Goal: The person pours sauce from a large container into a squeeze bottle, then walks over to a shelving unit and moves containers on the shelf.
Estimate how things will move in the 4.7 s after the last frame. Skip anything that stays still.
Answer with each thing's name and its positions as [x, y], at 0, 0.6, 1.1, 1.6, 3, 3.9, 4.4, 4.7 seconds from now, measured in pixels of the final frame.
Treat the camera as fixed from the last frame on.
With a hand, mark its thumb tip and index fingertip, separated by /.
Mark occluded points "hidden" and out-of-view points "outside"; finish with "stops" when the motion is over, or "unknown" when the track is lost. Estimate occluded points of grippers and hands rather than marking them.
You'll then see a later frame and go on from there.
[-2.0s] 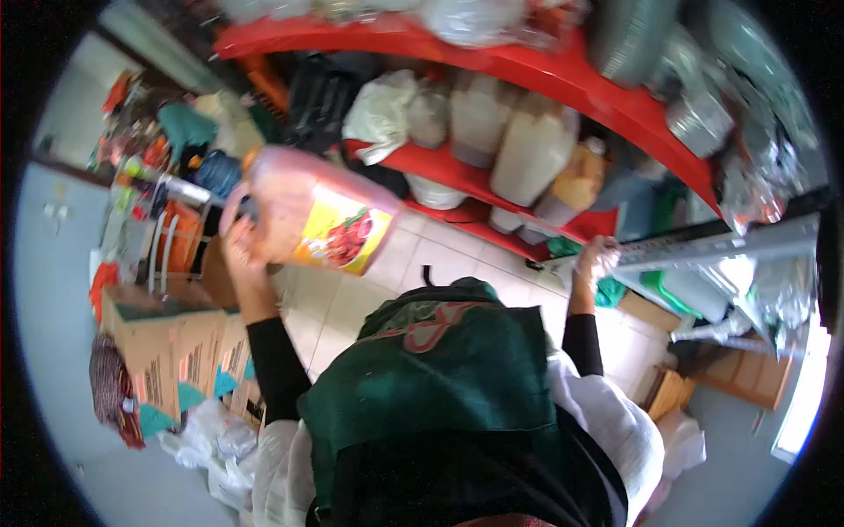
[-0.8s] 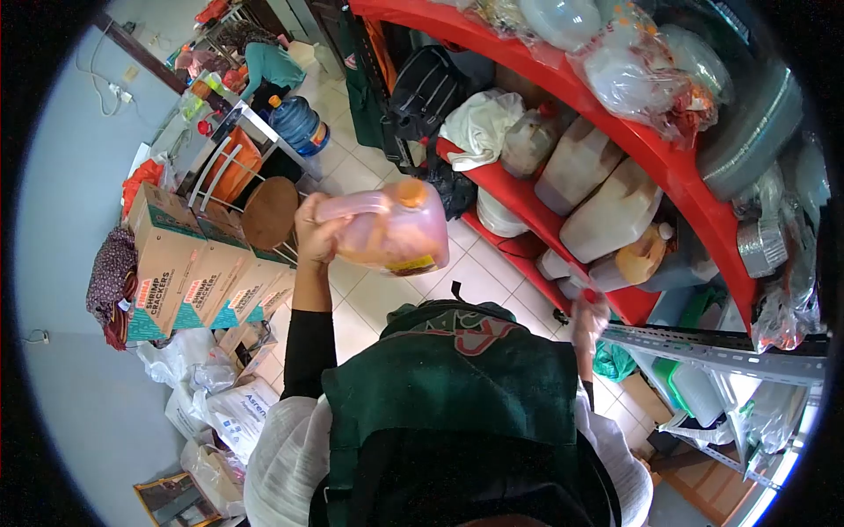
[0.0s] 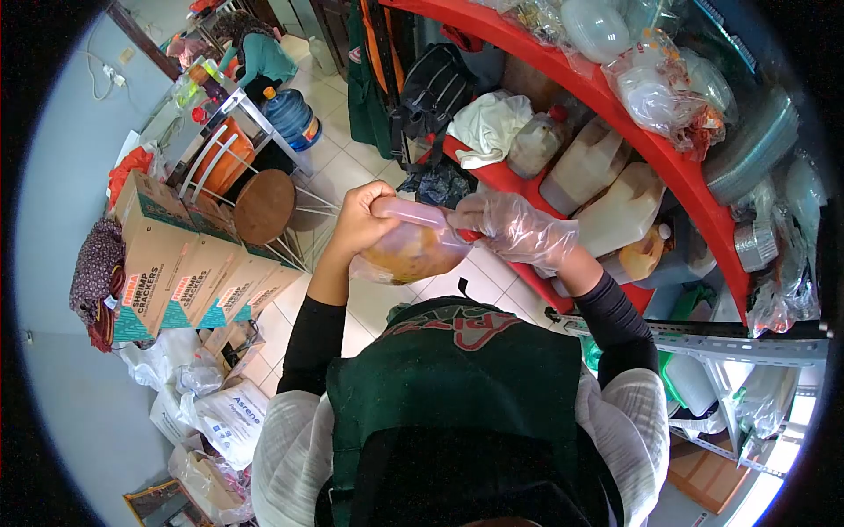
red-capped sauce jug with yellow label: [411, 242] [417, 233] [448, 233] [493, 261] [412, 220] [461, 265] [488, 288] [496, 291]
left hand: [398, 217]/[393, 205] [406, 215]/[404, 201] [427, 222]/[426, 208] [480, 240]/[484, 228] [405, 215]/[400, 203] [428, 251]/[416, 251] [458, 278]/[446, 279] [469, 281]/[457, 281]
right hand: [479, 238]/[455, 221] [471, 224]/[487, 216] [484, 245]/[504, 230] [526, 283]/[539, 266] [464, 238]/[500, 212] [672, 279]/[705, 279] [666, 276]/[701, 279] [665, 275]/[698, 273]

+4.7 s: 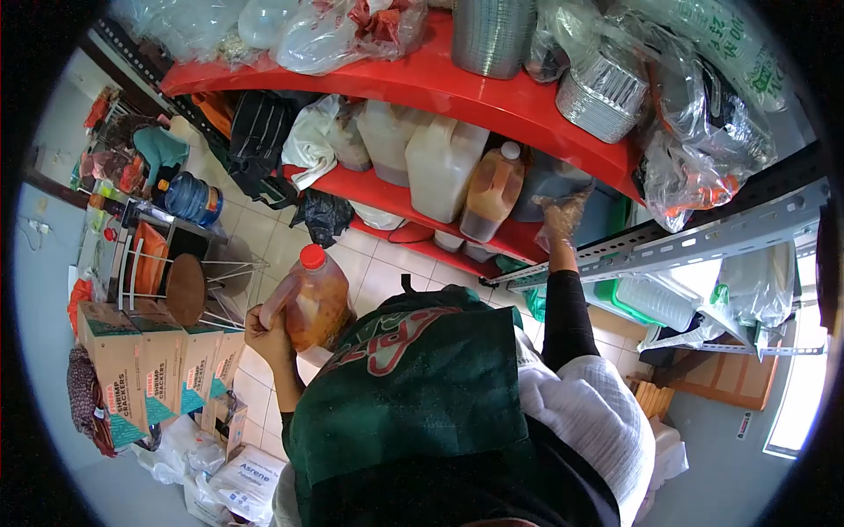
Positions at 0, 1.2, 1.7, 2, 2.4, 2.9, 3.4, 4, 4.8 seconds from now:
red-capped sauce jug with yellow label: [314, 302] [384, 244] [291, 238] [238, 256] [225, 278] [236, 265] [250, 246] [231, 221] [338, 135]
large translucent jug with white cap and brown residue: [390, 140] [390, 140] [390, 140] [390, 140] [390, 140] [390, 140] [378, 135] [368, 159] [348, 229]
plastic-wrapped bottle with red cap: [350, 138] [350, 138] [350, 138] [347, 132] [361, 129] [345, 122] [333, 124] stops
left hand: [279, 304]/[270, 308] [348, 236]/[330, 229] [275, 241]/[264, 239] [228, 268]/[219, 268] [217, 289]/[209, 290] [227, 279]/[219, 280] [240, 254]/[241, 255] [222, 221]/[233, 231] [335, 113]/[347, 120]
right hand: [543, 200]/[588, 178] [529, 228]/[541, 230] [365, 170]/[375, 156] [326, 135]/[337, 131] [345, 125]/[353, 126] [330, 117]/[345, 119] [373, 93]/[389, 71] [352, 141]/[362, 140] [330, 214]/[335, 229]

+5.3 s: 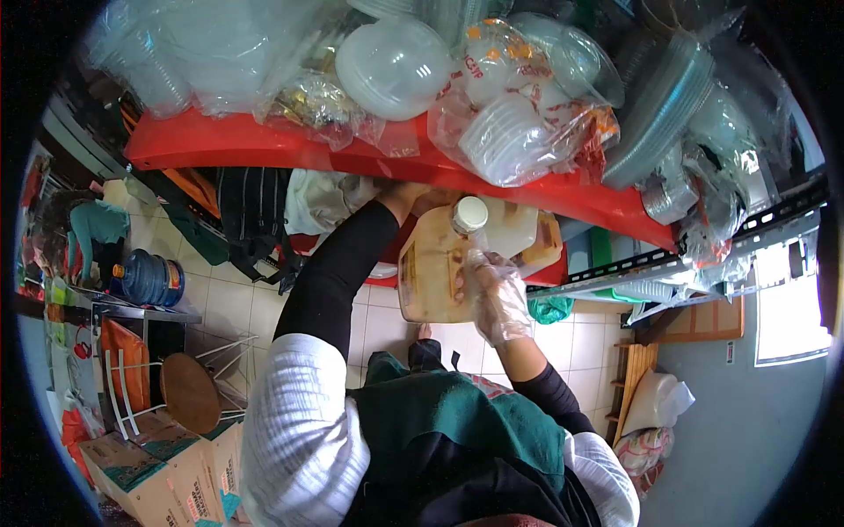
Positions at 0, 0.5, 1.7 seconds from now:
large translucent jug with white cap and brown residue: [443, 262] [432, 234] [394, 228]
left hand: [442, 153]/[444, 157] [415, 142]/[411, 143] [259, 349]/[247, 341]
right hand: [474, 256]/[467, 259] [439, 214]/[439, 207] [419, 206]/[427, 188]

